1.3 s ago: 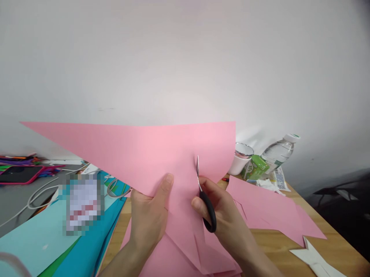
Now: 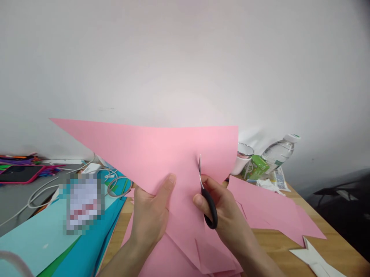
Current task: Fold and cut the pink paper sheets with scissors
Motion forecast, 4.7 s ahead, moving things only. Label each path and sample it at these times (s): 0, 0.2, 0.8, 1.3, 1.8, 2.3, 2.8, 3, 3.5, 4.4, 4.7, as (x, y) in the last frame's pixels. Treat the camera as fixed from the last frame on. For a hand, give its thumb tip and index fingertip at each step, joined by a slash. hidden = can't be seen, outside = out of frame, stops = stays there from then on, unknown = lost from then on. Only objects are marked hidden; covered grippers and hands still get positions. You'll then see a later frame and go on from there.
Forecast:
black-handled scissors: (206, 196) (206, 196) (206, 195) (210, 194) (210, 192) (211, 192) (210, 192) (211, 192) (213, 191) stops
pink paper triangle: (159, 164) (159, 164) (160, 164) (164, 166) (163, 165) (165, 166) (164, 167) (164, 167) (167, 169) stops
right hand: (187, 198)/(190, 190) (187, 198)/(190, 190) (190, 193)/(197, 197) (190, 197)/(198, 189) (192, 192)/(200, 192) (192, 195)/(198, 190) (191, 196)/(197, 191) (191, 196)/(199, 192) (193, 197)/(198, 187) (194, 194)/(199, 188) (195, 193)/(200, 189)

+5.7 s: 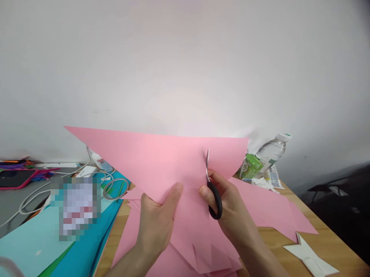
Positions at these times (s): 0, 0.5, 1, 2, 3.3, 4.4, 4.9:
left hand: (182, 181)/(178, 171) (183, 181)/(179, 171) (184, 181)/(174, 167) (177, 178)/(169, 160) (182, 179)/(169, 157) (179, 177)/(170, 160) (182, 181)/(171, 161)
right hand: (194, 189)/(195, 182) (194, 188)/(195, 182) (192, 189)/(195, 183) (193, 193)/(199, 185) (198, 184)/(195, 175) (203, 193)/(192, 173) (198, 191)/(192, 171)

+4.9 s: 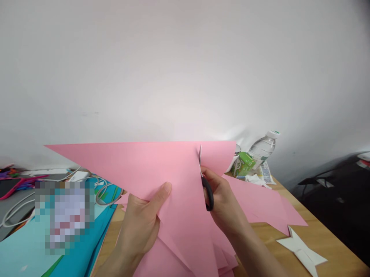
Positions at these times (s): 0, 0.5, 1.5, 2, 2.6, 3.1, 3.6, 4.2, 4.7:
black-handled scissors: (205, 182) (205, 181) (207, 179) (207, 178) (207, 178) (210, 176) (210, 176) (219, 170) (203, 221)
pink paper triangle: (161, 176) (161, 176) (164, 177) (164, 177) (164, 177) (167, 178) (167, 179) (143, 168) (150, 191)
left hand: (174, 184)/(164, 164) (173, 182)/(161, 162) (172, 181)/(165, 165) (172, 182)/(166, 166) (173, 181)/(165, 165) (178, 184)/(172, 169) (178, 185)/(170, 168) (153, 171)/(146, 155) (140, 187)/(144, 181)
right hand: (192, 193)/(185, 172) (190, 192)/(186, 172) (191, 188)/(190, 170) (190, 188)/(192, 173) (191, 188)/(191, 173) (192, 184)/(192, 169) (192, 183)/(193, 168) (206, 171)/(208, 165) (201, 223)/(201, 210)

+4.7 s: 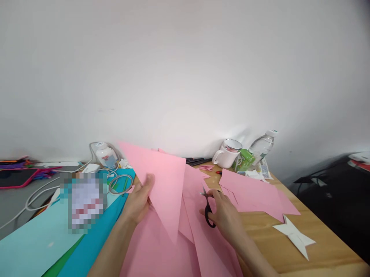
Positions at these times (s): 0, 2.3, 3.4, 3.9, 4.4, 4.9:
black-handled scissors: (208, 208) (262, 175) (212, 195) (212, 194) (198, 199) (193, 201)
pink paper triangle: (162, 179) (170, 194) (183, 198) (183, 197) (152, 169) (168, 171)
pink paper offcut: (211, 235) (260, 195) (254, 195) stops
left hand: (154, 175)/(156, 171) (162, 185)/(169, 184) (164, 183)/(160, 196) (159, 182)/(159, 189) (131, 182)/(130, 180) (151, 179)/(153, 174)
right hand: (206, 210)/(206, 199) (262, 172)/(260, 169) (199, 192)/(207, 192) (199, 194)/(208, 192) (200, 199)/(194, 193) (198, 199)/(192, 201)

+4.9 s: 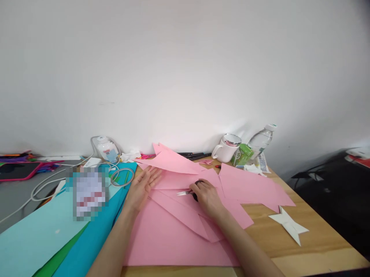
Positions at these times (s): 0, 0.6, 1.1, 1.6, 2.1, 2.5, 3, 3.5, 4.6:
black-handled scissors: (192, 192) (200, 214) (191, 204) (225, 181) (206, 156) (203, 171) (204, 168) (208, 155) (230, 172)
pink paper triangle: (168, 162) (161, 166) stops
creased pink paper sheet: (194, 203) (196, 198) (197, 207) (186, 191) (190, 199) (190, 212) (188, 205) (184, 188) (149, 140)
left hand: (151, 170)/(153, 166) (165, 185)/(166, 177) (184, 211)/(188, 186) (175, 194)/(166, 210) (164, 181)/(171, 189) (143, 170)/(147, 175) (161, 178)/(162, 186) (176, 193)/(157, 202) (159, 159)/(159, 175)
right hand: (197, 190)/(191, 192) (207, 211)/(202, 215) (206, 196)/(196, 204) (210, 177)/(217, 175) (191, 165)/(202, 159) (194, 180)/(204, 173) (192, 175)/(203, 170) (196, 160)/(206, 156) (214, 163)/(224, 160)

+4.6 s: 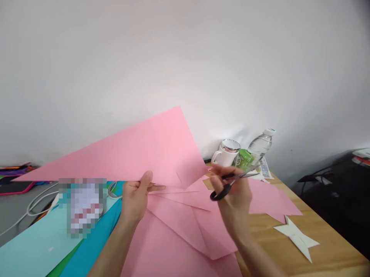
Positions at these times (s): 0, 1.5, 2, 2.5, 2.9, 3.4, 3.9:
black-handled scissors: (228, 185) (217, 190) (193, 206) (186, 189) stops
creased pink paper sheet: (145, 152) (161, 137) (134, 134) (130, 134) (135, 130) stops
left hand: (154, 172)/(155, 188) (172, 157)/(163, 178) (140, 153)/(135, 167) (143, 151)/(139, 166) (146, 151)/(143, 165) stops
right hand: (211, 175)/(222, 171) (204, 177)/(209, 178) (177, 217)/(179, 202) (172, 196)/(172, 188) (175, 196)/(173, 189) stops

